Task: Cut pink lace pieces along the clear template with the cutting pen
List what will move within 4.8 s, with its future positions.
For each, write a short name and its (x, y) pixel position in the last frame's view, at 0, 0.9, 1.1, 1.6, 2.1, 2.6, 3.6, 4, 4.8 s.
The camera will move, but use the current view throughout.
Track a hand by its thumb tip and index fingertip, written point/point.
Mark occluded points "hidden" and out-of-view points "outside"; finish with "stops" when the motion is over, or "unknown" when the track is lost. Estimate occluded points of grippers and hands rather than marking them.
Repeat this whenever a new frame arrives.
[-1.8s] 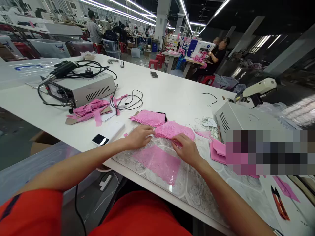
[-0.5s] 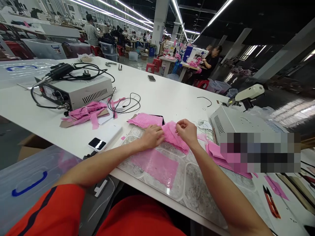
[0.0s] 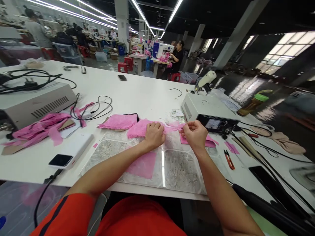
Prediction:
pink lace piece: (170, 128) (182, 164) stops
smooth pink fabric piece: hidden hidden hidden (197, 132) (196, 133) (196, 133) (184, 156) (187, 159) (189, 160)
left hand: (163, 134)/(163, 132) (182, 137)/(182, 137) (190, 133)/(188, 129) (189, 134)/(187, 132) (189, 130)/(187, 128) (189, 129)/(187, 127) (179, 161)/(176, 163) (175, 164)/(173, 169) (174, 163)/(174, 170)
right hand: (184, 125)/(185, 127) (212, 164)/(213, 162) (218, 158)/(218, 158) (205, 141)/(201, 140) (194, 133)/(192, 131) (196, 132)/(193, 132) (190, 163)/(188, 160) (203, 169)/(199, 167) (209, 162)/(209, 166)

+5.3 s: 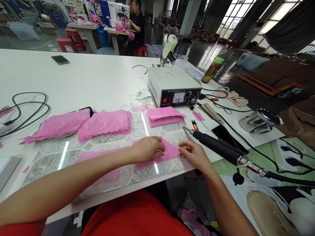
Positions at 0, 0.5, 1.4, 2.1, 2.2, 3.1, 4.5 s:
smooth pink fabric piece: (163, 150) (151, 145) (151, 144) (151, 144) (151, 144) (151, 154) (155, 152)
smooth pink fabric piece: hidden hidden hidden hidden hidden (164, 151) (89, 171)
left hand: (162, 153)/(162, 155) (177, 150)/(177, 154) (176, 149)/(177, 153) (175, 148)/(177, 152) (175, 148)/(178, 153) (170, 141)/(171, 144) (60, 181)/(66, 182)
right hand: (178, 148)/(179, 148) (181, 147)/(181, 146) (181, 147)/(181, 144) (181, 148)/(181, 147) (180, 148)/(181, 148) (179, 153)/(175, 152) (125, 172)/(124, 174)

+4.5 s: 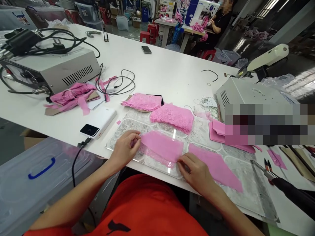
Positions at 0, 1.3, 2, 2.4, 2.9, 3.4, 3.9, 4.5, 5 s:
smooth pink fabric piece: (161, 145) (157, 140) stops
left hand: (139, 139)/(140, 141) (145, 149)/(153, 142) (183, 161)/(188, 160) (197, 162)/(194, 164) (198, 165)/(196, 162) (198, 159)/(202, 157) (194, 155)/(198, 148) (192, 142)/(191, 143) (194, 139)/(192, 142)
right hand: (181, 162)/(178, 163) (185, 161)/(180, 155) (250, 190)/(248, 186) (243, 184)/(238, 179) (243, 184)/(238, 178) (246, 179)/(239, 169) (226, 165)/(222, 155) (224, 153)/(220, 152) (225, 152)/(222, 152)

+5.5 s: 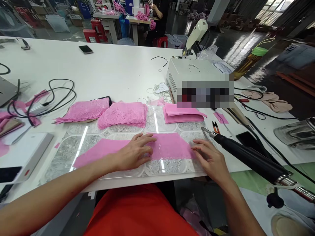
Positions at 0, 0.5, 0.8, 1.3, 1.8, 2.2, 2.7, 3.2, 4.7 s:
black cutting pen: (250, 158) (250, 158) (250, 158) (250, 158) (250, 158) (248, 155) (280, 160) (287, 178) hidden
left hand: (150, 158)/(150, 157) (145, 154)/(153, 155) (149, 151)/(162, 151) (179, 158)/(191, 152) (179, 159)/(191, 157) (180, 157)/(193, 155) (179, 158)/(190, 155) (180, 159)/(189, 156) (141, 151)/(156, 153)
right hand: (195, 150)/(192, 150) (201, 158)/(194, 153) (207, 160)/(197, 152) (207, 164)/(197, 156) (207, 164)/(198, 157) (223, 155)/(245, 148) (288, 163)/(276, 142) (305, 183)/(267, 161) unknown

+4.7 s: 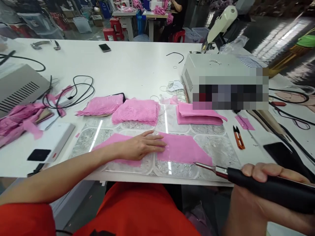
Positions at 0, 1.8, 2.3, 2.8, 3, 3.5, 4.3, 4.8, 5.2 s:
black cutting pen: hidden outside (277, 192) (219, 172) (217, 171) (213, 170) (212, 169) (183, 175) (176, 174)
left hand: (151, 149)/(166, 152) (149, 156)/(164, 161) (144, 158)/(160, 161) (142, 161)/(157, 162) (142, 161)/(157, 162) (144, 161)/(157, 162) (129, 156)/(143, 155) (125, 170)/(136, 159) (124, 170)/(135, 158)

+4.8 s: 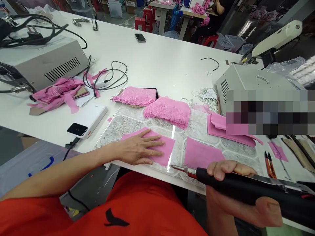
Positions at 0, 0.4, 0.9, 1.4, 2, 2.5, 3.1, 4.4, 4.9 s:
black cutting pen: (256, 192) (245, 189) (246, 188) (248, 188) (242, 186) (250, 191) (177, 152) (138, 143) (138, 142)
right hand: (266, 201)/(238, 171) (251, 193)/(226, 167) (250, 191)/(227, 166) (251, 189)/(228, 166) (248, 189)/(222, 167) (255, 193)/(229, 169) (167, 147)/(167, 137) (128, 139)/(131, 131) (129, 138)/(129, 132)

